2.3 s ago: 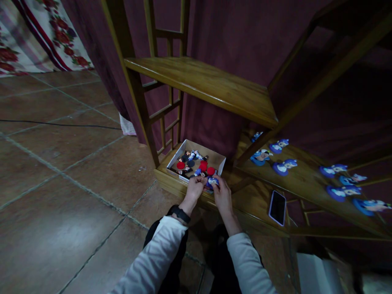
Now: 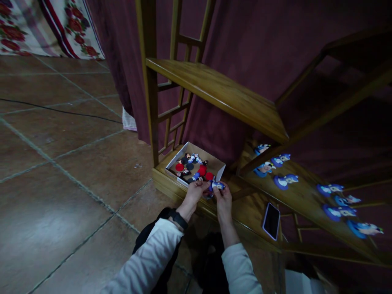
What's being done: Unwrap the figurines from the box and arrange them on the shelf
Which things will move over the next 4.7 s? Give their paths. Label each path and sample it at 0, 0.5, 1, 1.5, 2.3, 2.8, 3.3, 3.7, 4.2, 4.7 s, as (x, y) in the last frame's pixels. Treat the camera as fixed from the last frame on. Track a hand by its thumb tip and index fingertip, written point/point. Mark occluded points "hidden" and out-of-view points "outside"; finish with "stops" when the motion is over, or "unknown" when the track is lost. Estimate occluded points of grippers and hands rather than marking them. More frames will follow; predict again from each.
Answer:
purple and white duck figurine: (216, 186) (215, 187) (213, 187) (214, 187) (210, 184) (211, 185) (214, 192) (215, 196) (219, 207) (215, 230)
left hand: (212, 183)/(212, 187) (211, 182)/(210, 188) (210, 183)/(209, 189) (211, 185)/(211, 188) (210, 185)/(208, 185) (213, 186)/(211, 181) (209, 193)/(217, 184) (209, 195)/(217, 190) (213, 205)/(220, 199) (216, 235)/(219, 225)
right hand: (216, 188)/(218, 183) (215, 188)/(218, 183) (214, 189)/(215, 183) (215, 188)/(217, 182) (215, 188)/(216, 180) (216, 188)/(216, 183) (214, 192)/(215, 185) (215, 192)/(215, 188) (219, 198)/(219, 195) (222, 232)/(218, 223)

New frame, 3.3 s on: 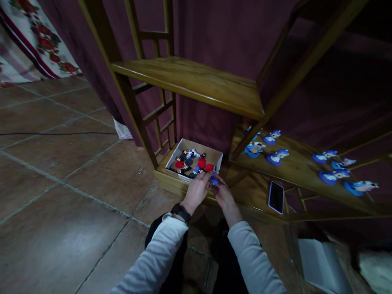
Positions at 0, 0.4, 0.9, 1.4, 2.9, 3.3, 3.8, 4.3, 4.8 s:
purple and white duck figurine: (214, 180) (215, 184) (219, 193) (219, 213) (224, 212) (223, 214) (224, 212) (222, 207) (225, 208)
left hand: (209, 182)/(215, 173) (209, 184)/(215, 178) (213, 192)/(219, 186) (220, 218)/(222, 208) (225, 219)/(221, 208) (227, 225)/(223, 214) (228, 221)/(223, 211) (224, 216)/(221, 210) (226, 217)/(224, 208)
right hand: (213, 181)/(214, 174) (214, 180)/(214, 176) (218, 185)/(218, 182) (225, 214)/(221, 207) (226, 219)/(228, 206) (223, 217)/(223, 209) (224, 214)/(222, 209) (230, 214)/(229, 205) (226, 217)/(224, 208)

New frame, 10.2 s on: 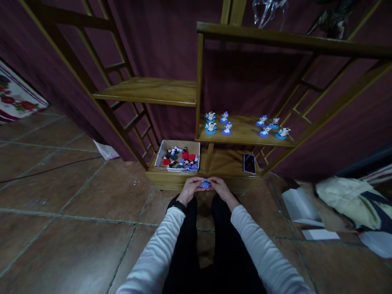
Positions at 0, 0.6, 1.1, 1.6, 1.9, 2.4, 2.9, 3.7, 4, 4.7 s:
purple and white duck figurine: (205, 185) (204, 178) (205, 178) (206, 179) (207, 179) (208, 178) (213, 177) stops
left hand: (205, 181)/(205, 180) (206, 183)/(206, 178) (208, 182)/(206, 178) (206, 184)/(206, 179) (209, 188)/(208, 179) (209, 185)/(208, 178) (214, 184)/(213, 177) (215, 183)/(214, 176) stops
right hand: (207, 181)/(206, 182) (207, 183)/(205, 178) (206, 183)/(205, 179) (207, 183)/(205, 178) (207, 183)/(206, 180) (209, 181)/(206, 179) (215, 180)/(212, 176) (217, 179)/(214, 176) (215, 180)/(213, 177) (214, 180)/(212, 179)

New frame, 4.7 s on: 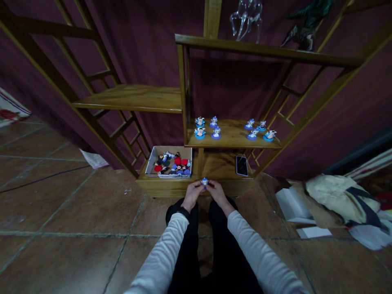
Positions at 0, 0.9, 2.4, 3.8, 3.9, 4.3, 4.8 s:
purple and white duck figurine: (205, 182) (203, 184) (204, 184) (209, 187) (210, 186) (214, 182) (236, 129)
right hand: (205, 185)/(204, 184) (206, 187)/(204, 183) (207, 184)/(205, 181) (208, 187)/(206, 180) (209, 187)/(207, 180) (215, 182)/(213, 174) (235, 129)/(234, 123)

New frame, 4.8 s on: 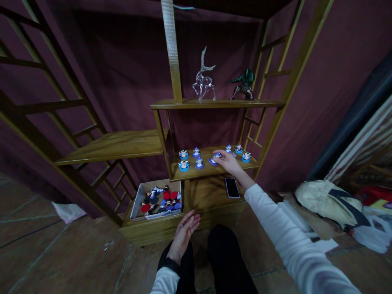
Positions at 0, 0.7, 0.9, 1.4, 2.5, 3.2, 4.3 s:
purple and white duck figurine: (215, 158) (216, 156) (214, 159) (210, 152) stops
right hand: (213, 159)/(212, 153) (214, 157)/(214, 153) (212, 159)/(211, 154) (209, 153)/(208, 148) (206, 154)/(206, 147) stops

